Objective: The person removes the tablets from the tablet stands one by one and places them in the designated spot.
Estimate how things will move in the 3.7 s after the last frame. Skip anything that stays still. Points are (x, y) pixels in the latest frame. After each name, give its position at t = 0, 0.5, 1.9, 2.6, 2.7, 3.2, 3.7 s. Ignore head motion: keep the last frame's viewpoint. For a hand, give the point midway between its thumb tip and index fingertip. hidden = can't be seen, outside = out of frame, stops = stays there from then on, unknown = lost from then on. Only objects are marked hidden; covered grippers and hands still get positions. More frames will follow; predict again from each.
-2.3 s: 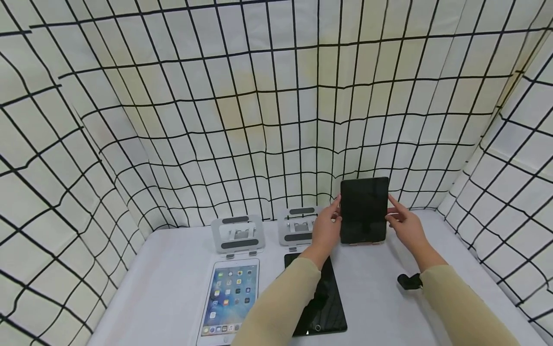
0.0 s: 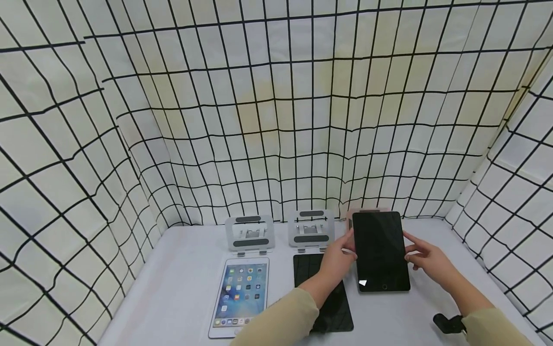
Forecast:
black tablet: (380, 251) (384, 264) (396, 289) stops
left hand: (343, 241) (346, 253) (356, 278) stops
right hand: (391, 243) (395, 255) (405, 279) stops

